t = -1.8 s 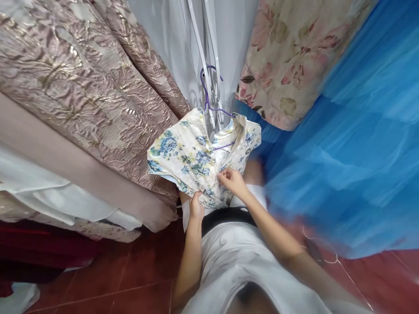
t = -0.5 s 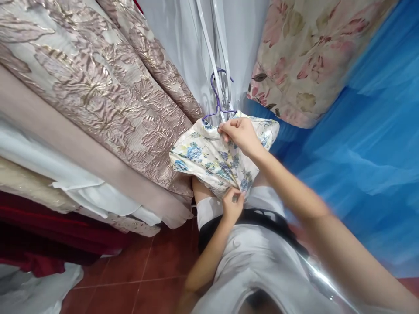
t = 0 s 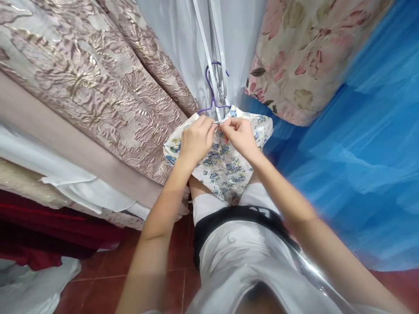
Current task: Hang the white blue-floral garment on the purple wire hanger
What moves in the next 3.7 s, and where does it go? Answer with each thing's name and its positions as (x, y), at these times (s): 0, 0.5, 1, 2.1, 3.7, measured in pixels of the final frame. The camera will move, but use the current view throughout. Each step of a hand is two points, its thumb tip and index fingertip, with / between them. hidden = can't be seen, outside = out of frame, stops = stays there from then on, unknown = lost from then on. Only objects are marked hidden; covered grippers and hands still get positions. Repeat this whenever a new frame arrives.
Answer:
white blue-floral garment: (221, 159) (214, 150) (229, 174) (252, 161) (228, 159)
left hand: (218, 123)/(215, 125) (152, 124)/(155, 128) (214, 165)/(216, 166) (210, 181)/(208, 182) (179, 128)/(179, 128)
right hand: (218, 126)/(221, 133) (228, 161)/(231, 165) (225, 182)/(227, 185) (294, 101)/(297, 106) (275, 117)/(258, 128)

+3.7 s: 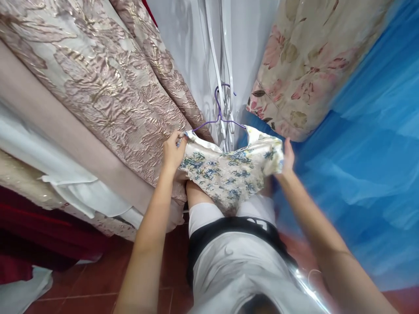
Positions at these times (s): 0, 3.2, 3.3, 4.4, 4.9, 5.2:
left hand: (185, 137)/(185, 138) (193, 179)/(203, 172) (203, 181)/(204, 175) (213, 186)/(214, 183) (232, 191)/(231, 191) (235, 195)/(235, 198)
right hand: (274, 135)/(258, 144) (224, 190)/(223, 191) (222, 189)/(225, 195) (231, 189)/(233, 196) (228, 190)/(232, 200) (231, 144)/(232, 156)

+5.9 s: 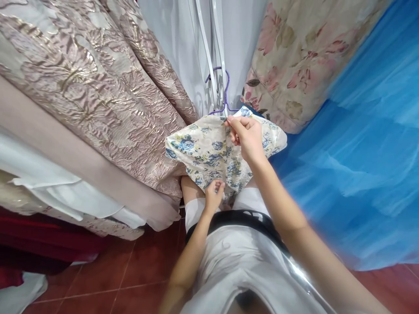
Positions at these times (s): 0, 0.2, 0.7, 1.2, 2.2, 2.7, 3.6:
white blue-floral garment: (224, 155) (223, 159) (228, 154) (229, 156) (257, 186) (265, 176) (230, 159)
left hand: (225, 182)/(223, 183) (209, 144)/(210, 138) (195, 109)/(196, 112) (171, 150)/(173, 151) (259, 186)/(256, 194) (227, 185)/(223, 185) (165, 152)/(170, 147)
right hand: (227, 111)/(226, 128) (226, 116)/(225, 131) (226, 149)/(231, 159) (227, 173)/(234, 180) unknown

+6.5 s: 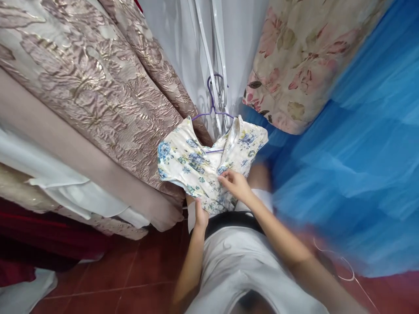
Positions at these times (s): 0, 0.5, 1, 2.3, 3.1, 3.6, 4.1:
white blue-floral garment: (211, 166) (212, 166) (215, 162) (219, 162) (225, 172) (229, 204) (269, 199)
left hand: (199, 195)/(207, 187) (209, 195)/(198, 190) (226, 189)/(227, 194) (218, 122)/(216, 125) (194, 162)/(195, 164) (242, 180)/(243, 180) (254, 203)/(255, 191)
right hand: (219, 178)/(221, 179) (223, 182)/(226, 186) (225, 186)/(228, 192) (215, 131)/(219, 141) (219, 190)/(221, 194) (232, 199)/(234, 199) (286, 185)/(282, 180)

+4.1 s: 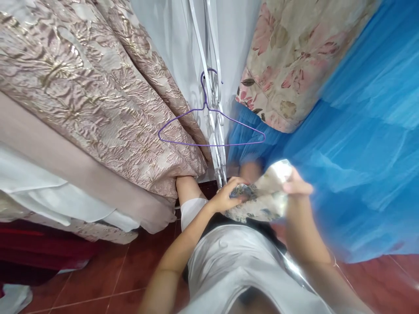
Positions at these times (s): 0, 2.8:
white blue-floral garment: (262, 196) (221, 163)
left hand: (248, 200)/(248, 189) (177, 121)/(178, 112)
right hand: (279, 182)/(274, 177) (261, 125)/(234, 128)

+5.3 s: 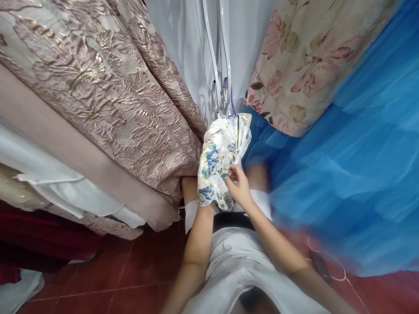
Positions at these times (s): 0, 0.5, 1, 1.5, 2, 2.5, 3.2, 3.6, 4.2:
white blue-floral garment: (221, 161) (217, 163) (214, 166) (220, 158) (222, 161) (225, 161) (226, 162) (226, 164) (242, 177)
right hand: (226, 177)/(227, 172) (228, 176)/(233, 174) (235, 176)/(239, 182) (227, 187)/(232, 193) (232, 153)/(236, 159) (234, 131)/(237, 140) (232, 160)/(236, 166) (232, 173)/(236, 179) (230, 188)/(233, 192)

